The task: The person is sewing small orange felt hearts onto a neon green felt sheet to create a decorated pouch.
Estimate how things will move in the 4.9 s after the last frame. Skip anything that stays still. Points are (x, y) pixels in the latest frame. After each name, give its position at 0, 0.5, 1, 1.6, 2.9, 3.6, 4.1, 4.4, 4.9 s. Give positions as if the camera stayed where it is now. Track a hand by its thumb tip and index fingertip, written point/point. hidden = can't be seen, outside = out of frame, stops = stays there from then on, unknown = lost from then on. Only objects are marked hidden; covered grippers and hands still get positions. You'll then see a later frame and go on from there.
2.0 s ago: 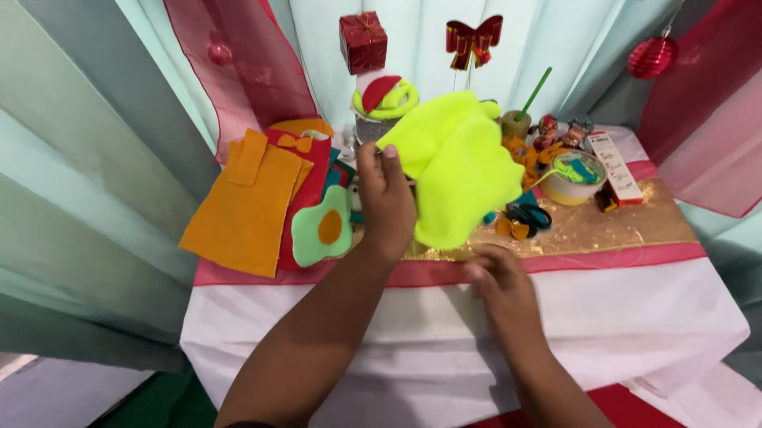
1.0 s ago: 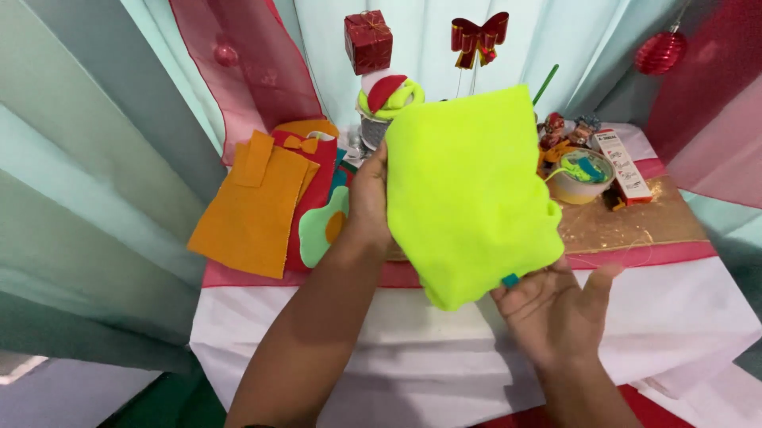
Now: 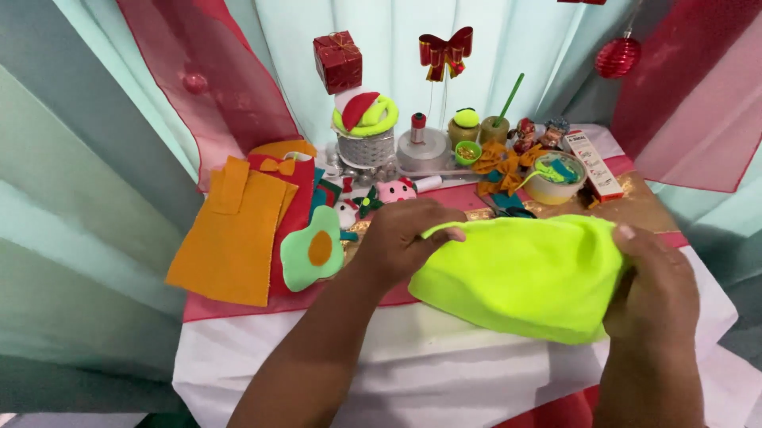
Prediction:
neon green felt pouch: (524, 276) (518, 264) (487, 249) (469, 261) (468, 300) (459, 305) (495, 269) (480, 266) (480, 268)
sewing needle with thread: hidden hidden hidden hidden hidden (636, 234) (514, 142) (503, 151) hidden
left hand: (457, 232)/(463, 221) (423, 185)/(433, 180) (388, 174)/(388, 170) (422, 268)/(388, 209) (393, 266)/(391, 244) (454, 235)/(473, 233) (418, 237)/(429, 210) (410, 232)/(414, 215) (409, 208)/(411, 202)
right hand: (618, 230)/(614, 235) (625, 222)/(612, 201) (617, 169)/(553, 138) (549, 283)/(561, 222) (583, 253)/(578, 253) (647, 243)/(647, 238) (525, 139)/(521, 136) (508, 150)/(509, 151) (506, 163)/(513, 160)

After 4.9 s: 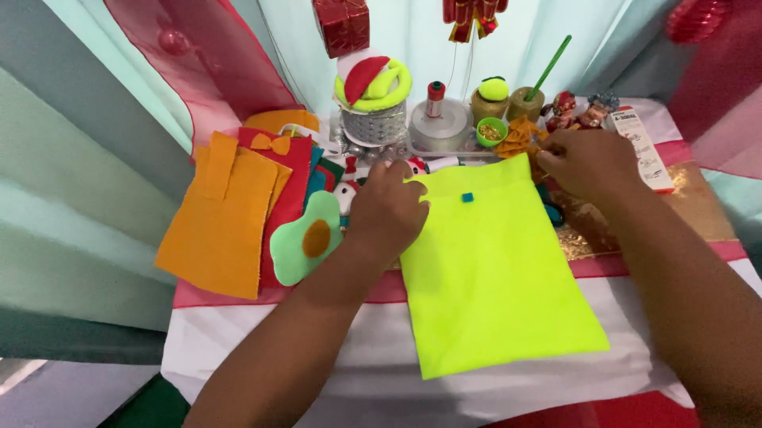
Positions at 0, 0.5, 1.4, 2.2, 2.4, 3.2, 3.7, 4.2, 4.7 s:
neon green felt pouch: (494, 271) (494, 273) (491, 301) (494, 299) (486, 300) (482, 311) (481, 308) (481, 306) (487, 295)
small orange felt bow: hidden (561, 132) (445, 225) (447, 265) (426, 255) (424, 268) (423, 268) (418, 265) (416, 262)
sewing needle with thread: hidden hidden hidden hidden hidden (447, 258) (439, 256) (453, 235) hidden
left hand: (420, 199)/(422, 190) (428, 224)/(418, 217) (437, 232)/(431, 229) (423, 221)/(425, 228) (419, 223)/(424, 233) (425, 260)/(421, 245) (422, 260)/(423, 243) (420, 261)/(422, 244) (424, 256)/(405, 245)
right hand: (537, 150)/(546, 146) (586, 113)/(579, 127) (458, 230)/(448, 232) (457, 245)/(450, 249) (441, 248)/(435, 251) (445, 260)/(443, 268) (442, 256)/(440, 264) (460, 236)/(456, 237) (585, 7)/(576, 33)

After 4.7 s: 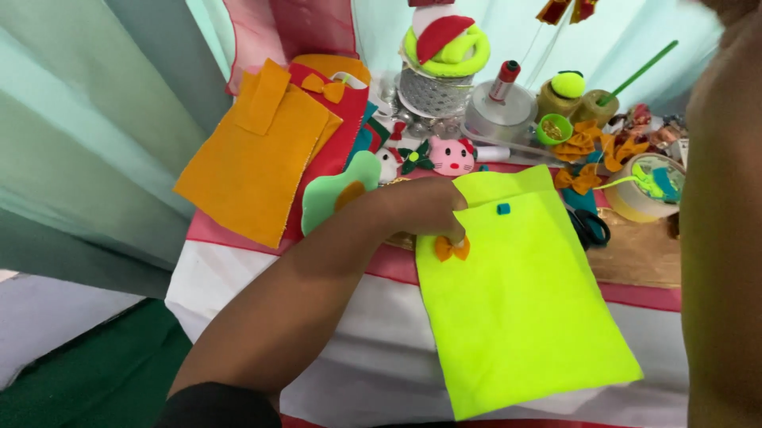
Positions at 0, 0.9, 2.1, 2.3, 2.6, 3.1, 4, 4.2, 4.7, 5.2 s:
small orange felt bow: (451, 247) (459, 239) (482, 232) (477, 234) (479, 239) stops
left hand: (461, 242)/(445, 227) (467, 232)/(473, 215) (483, 219)/(494, 231) (478, 222)/(494, 234) (474, 232)/(495, 235) stops
right hand: (713, 7)/(693, 35) (489, 235)/(467, 237) (497, 238)/(476, 226) (496, 240)/(474, 229) (495, 241)/(475, 231) (499, 240)/(476, 232) (500, 232)/(480, 230) stops

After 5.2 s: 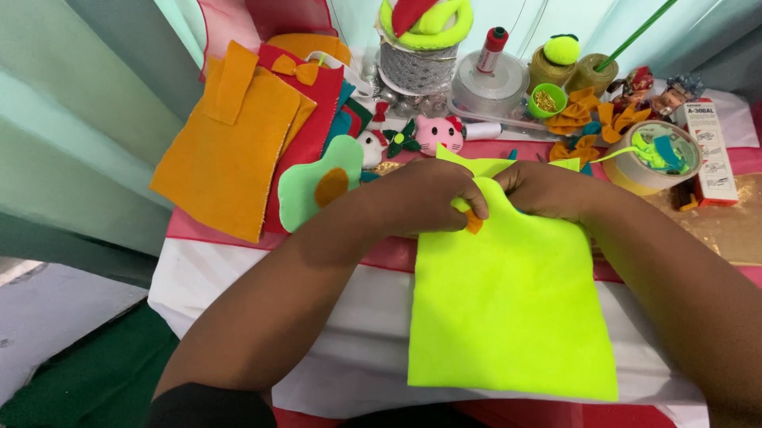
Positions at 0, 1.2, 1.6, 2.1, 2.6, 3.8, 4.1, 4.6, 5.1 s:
left hand: (461, 217)/(486, 217) (463, 219)/(489, 219) (461, 218)/(488, 218) (462, 218)/(490, 217) (469, 221)/(497, 218) (459, 221)/(490, 218) (457, 222)/(486, 220) (462, 227)/(484, 225) (465, 231)/(483, 232)
right hand: (490, 213)/(468, 213) (486, 218)/(471, 216) (488, 218)/(474, 218) (488, 221)/(474, 217) (488, 222)/(473, 215) (490, 221)/(471, 221) (499, 222)/(475, 224) (506, 222)/(489, 230) (496, 232)/(471, 238)

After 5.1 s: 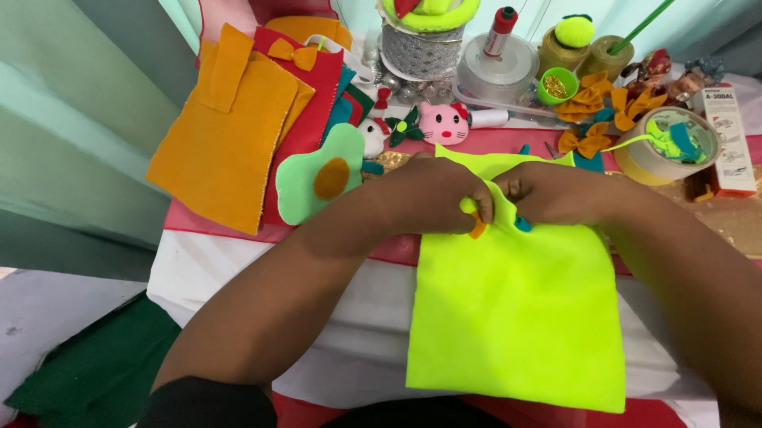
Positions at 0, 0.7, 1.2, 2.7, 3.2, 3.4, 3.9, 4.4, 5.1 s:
neon green felt pouch: (516, 290) (505, 296) (495, 296) (494, 271) (496, 272) (506, 273) (502, 272) (501, 272) (500, 284)
small orange felt bow: (476, 227) (469, 235) (461, 235) (475, 207) (480, 208) (490, 203) (494, 208) (495, 213) (485, 214)
left hand: (470, 222)/(488, 223) (471, 223)/(483, 224) (470, 218)/(480, 221) (469, 199)/(490, 201) (477, 197)/(498, 196) (481, 196)/(509, 190) (486, 201)/(514, 192) (490, 202)/(518, 193) (484, 204)/(509, 194)
right hand: (501, 223)/(475, 228) (507, 221)/(464, 190) (493, 227)/(452, 196) (520, 194)/(476, 166) (513, 206)/(480, 170) (511, 208)/(483, 172) (518, 214)/(500, 188) (502, 231)/(490, 208) (491, 209)/(475, 182)

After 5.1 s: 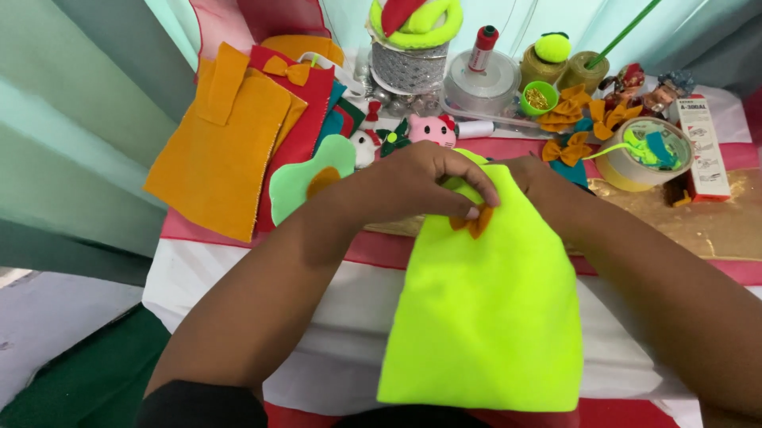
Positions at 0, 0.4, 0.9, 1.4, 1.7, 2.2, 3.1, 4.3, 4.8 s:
small orange felt bow: (472, 220) (478, 218) (480, 230) (477, 232) (478, 240) (476, 235) (466, 225) (438, 232) (446, 230)
sewing needle with thread: hidden hidden (508, 155) (540, 127) (544, 123) (510, 131) hidden hidden hidden
left hand: (470, 210)/(494, 201) (476, 207)/(505, 187) (471, 220)/(499, 215) (461, 227)/(503, 221) (466, 236)/(505, 229) (462, 229)/(507, 225) (454, 223)/(485, 206) (436, 217)/(469, 162) (458, 208)/(476, 171)
right hand: (478, 216)/(463, 191) (488, 201)/(471, 181) (522, 150)/(513, 153) (561, 98)/(571, 100) (573, 75)/(572, 77) (541, 102)/(535, 98) (510, 223)/(478, 211) (480, 217)/(466, 209) (498, 169)/(476, 168)

